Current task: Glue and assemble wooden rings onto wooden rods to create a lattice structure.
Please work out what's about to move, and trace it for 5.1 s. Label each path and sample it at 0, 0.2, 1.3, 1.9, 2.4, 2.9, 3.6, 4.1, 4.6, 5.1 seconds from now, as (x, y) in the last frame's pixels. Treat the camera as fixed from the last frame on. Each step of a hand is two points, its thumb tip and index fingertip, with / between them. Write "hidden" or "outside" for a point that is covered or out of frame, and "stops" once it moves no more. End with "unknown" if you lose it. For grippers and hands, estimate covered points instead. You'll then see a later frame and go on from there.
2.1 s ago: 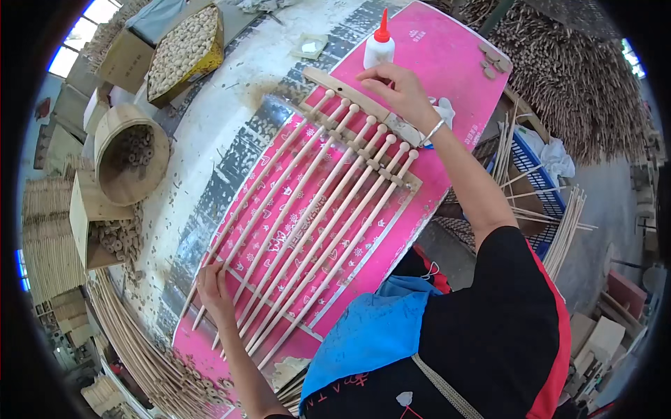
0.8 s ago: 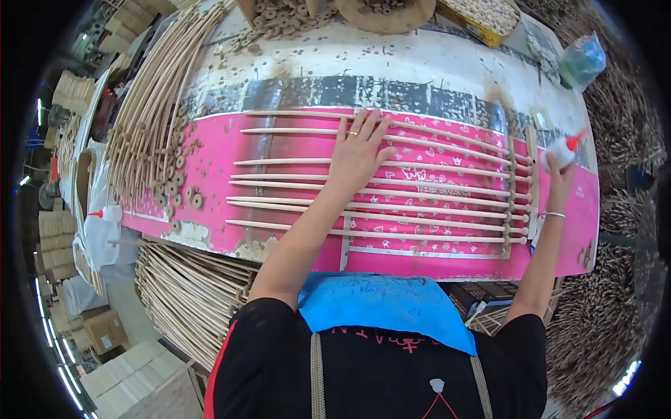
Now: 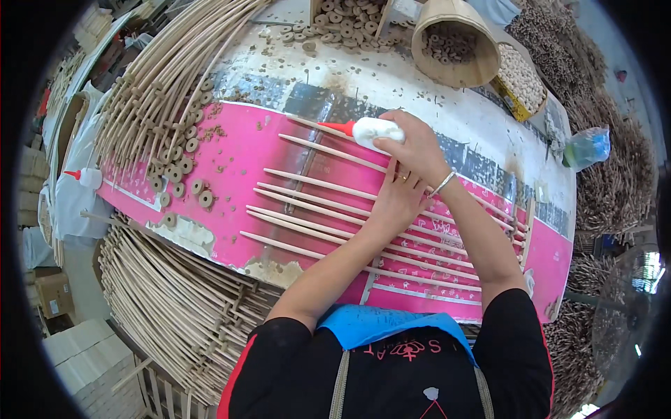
white glue bottle with red nozzle: (372, 131) (370, 130) (369, 132) (362, 145) (369, 154) (351, 176) (343, 188) (347, 193) (347, 194) (331, 205)
left hand: (430, 201)/(428, 176) (434, 200)/(430, 170) (433, 200)/(430, 171) (428, 199)/(427, 175) (429, 194)/(428, 175) (435, 195)/(430, 168) (434, 198)/(429, 167) (439, 198)/(435, 165) (443, 198)/(440, 164) (438, 206)/(434, 167)
right hand: (379, 142)/(385, 120) (378, 141)/(384, 120) (376, 141)/(382, 122) (373, 154)/(376, 132) (378, 162)/(380, 141) (363, 185)/(361, 162) (358, 195)/(356, 169) (362, 200)/(361, 175) (362, 203)/(361, 176) (347, 213)/(344, 187)

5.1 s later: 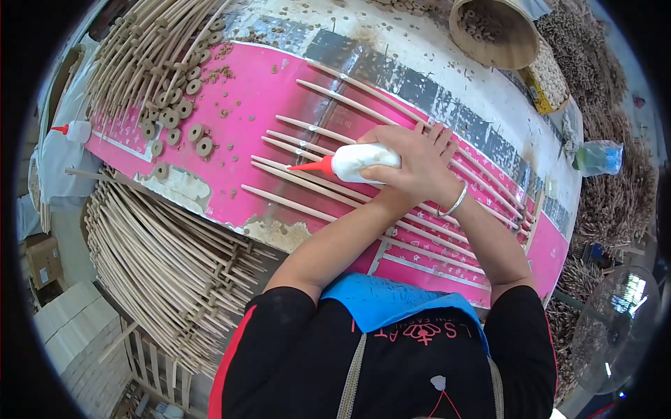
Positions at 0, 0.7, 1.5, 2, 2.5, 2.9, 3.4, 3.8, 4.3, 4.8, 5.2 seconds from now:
white glue bottle with red nozzle: (360, 163) (358, 167) (343, 181) (532, 195) (551, 227) stops
ball-tipped wooden rod: (414, 116) (414, 116) (414, 116) (414, 116) (414, 116) (414, 116) (414, 116) (498, 153) (507, 138) (467, 131) (471, 127)
small wooden ring: (195, 133) (195, 133) (195, 133) (195, 133) (195, 133) (195, 133) (196, 132) (198, 131) (270, 53) (288, 51) (311, 55)
left hand: (455, 181)/(457, 141) (454, 180)/(457, 142) (451, 177)/(456, 142) (441, 168)/(453, 142) (431, 164)/(442, 138) (442, 167)/(450, 138) (223, 116)/(215, 98) (198, 127)/(192, 113) (259, 49)/(269, 45) (277, 46)/(287, 44) (307, 49)/(305, 44)
right hand: (368, 174)/(367, 145) (368, 176)/(365, 146) (355, 191)/(345, 158) (521, 203)/(524, 185) (541, 220)/(547, 223) (551, 240)/(559, 239) (490, 172)/(491, 162) (484, 176)/(487, 171) (495, 172)/(495, 167) (492, 171)/(493, 166) (494, 162)/(497, 159)

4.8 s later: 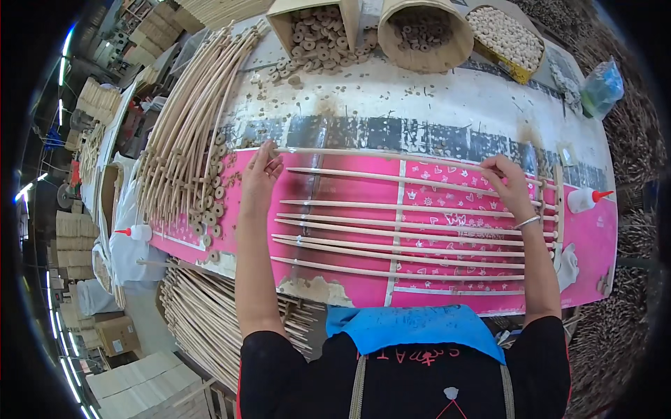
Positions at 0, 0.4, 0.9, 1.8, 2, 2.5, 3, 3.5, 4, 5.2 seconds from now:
ball-tipped wooden rod: (414, 157) (415, 151) (427, 152) (422, 155) (420, 155) (425, 156) stops
small wooden ring: (269, 150) (289, 145) (293, 139) (316, 146) stops
small wooden ring: hidden hidden hidden hidden hidden hidden (282, 93) (267, 158) (286, 160) (319, 157)
left hand: (260, 149)/(269, 142) (282, 142)/(284, 136) (285, 136)/(286, 130) (315, 157)/(317, 138) (315, 156)/(317, 139) (292, 101)/(287, 79) (280, 95)/(278, 90) (267, 163)/(264, 154) (287, 167)/(284, 158) (317, 164)/(313, 154)
right hand: (485, 173)/(485, 167) (482, 163)/(484, 159) (473, 162)/(475, 162) (480, 169)/(482, 166) (480, 166)/(483, 164) (485, 171)/(487, 163) (464, 193)/(465, 181) (460, 194)/(460, 186) (460, 190)/(460, 183) (457, 183)/(461, 178)

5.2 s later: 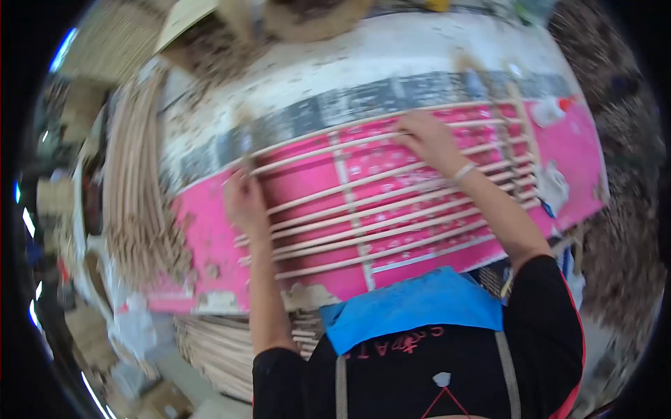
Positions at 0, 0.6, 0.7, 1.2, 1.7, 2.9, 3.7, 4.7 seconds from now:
ball-tipped wooden rod: (372, 178) (372, 178) (372, 178) (372, 178) (372, 178) (358, 170) (358, 175) (368, 158)
small wooden ring: hidden hidden hidden hidden hidden (213, 228) (217, 222) (239, 198)
left hand: (250, 179)/(243, 171) (243, 182)/(237, 177) (240, 186)/(233, 180) (245, 183)/(240, 176) (249, 181)/(243, 175) (207, 231)/(207, 218) (209, 225)/(208, 212) (228, 205)/(204, 197)
right hand: (396, 139)/(398, 133) (383, 139)/(386, 137) (377, 140)/(380, 138) (387, 137)/(390, 131) (393, 132)/(394, 129) (400, 167)/(399, 159) (402, 169)/(400, 162) (385, 156)/(389, 151)

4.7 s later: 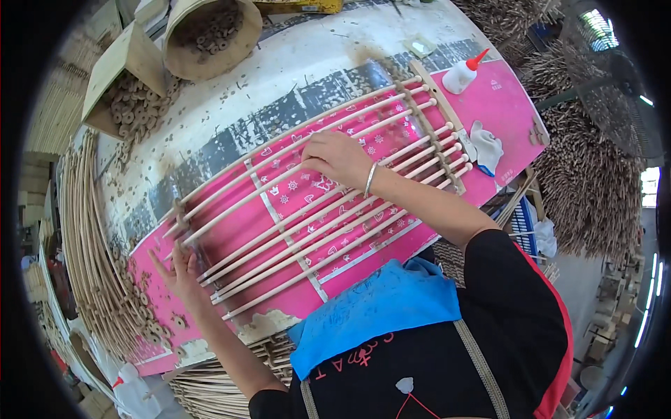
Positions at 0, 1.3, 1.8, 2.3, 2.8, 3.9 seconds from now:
ball-tipped wooden rod: (304, 211) (304, 211) (304, 211) (300, 209) (300, 209) (283, 200)
small wooden ring: (179, 322) (179, 322) (179, 322) (181, 324) (172, 301) (180, 270)
right hand: (303, 167)/(306, 161) (308, 160)/(312, 154) (319, 160)/(316, 150) (335, 195)/(331, 186) (329, 194)/(329, 188) (319, 184)/(317, 178)

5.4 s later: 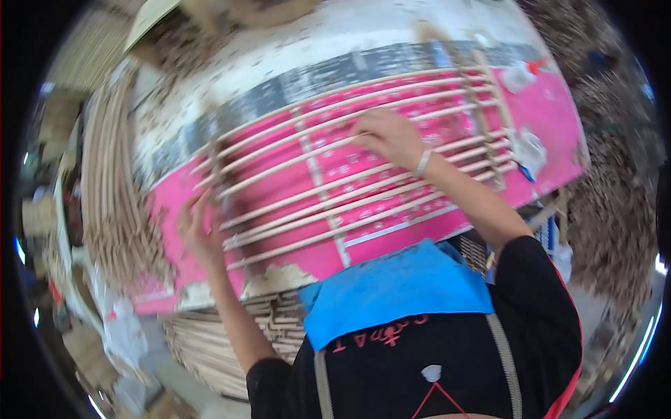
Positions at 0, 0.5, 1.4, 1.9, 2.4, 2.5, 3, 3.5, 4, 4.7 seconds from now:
ball-tipped wooden rod: (352, 178) (352, 178) (345, 177) (334, 176) (331, 178) (330, 177) (333, 169) (343, 157) (337, 159) (332, 159)
small wooden ring: (181, 296) (181, 296) (169, 289) (182, 261) (190, 239) (196, 236) (210, 216) (211, 213) (220, 208) (229, 205)
left hand: (215, 210)/(207, 192) (222, 203)/(213, 187) (174, 284)/(165, 283) (180, 265)/(179, 256) (185, 245)/(186, 232) (190, 239)/(189, 226) (204, 222)/(178, 222) (206, 217)/(182, 209) (223, 220)/(208, 202) (214, 227)/(201, 215)
right hand: (355, 141)/(359, 136) (358, 134)/(361, 132) (378, 174)/(375, 163) (375, 170)/(371, 163) (373, 168)/(369, 162) (370, 169)/(367, 162) (364, 164)/(364, 153) (357, 155)/(362, 150) (366, 155)/(368, 146) (373, 166)/(377, 158)

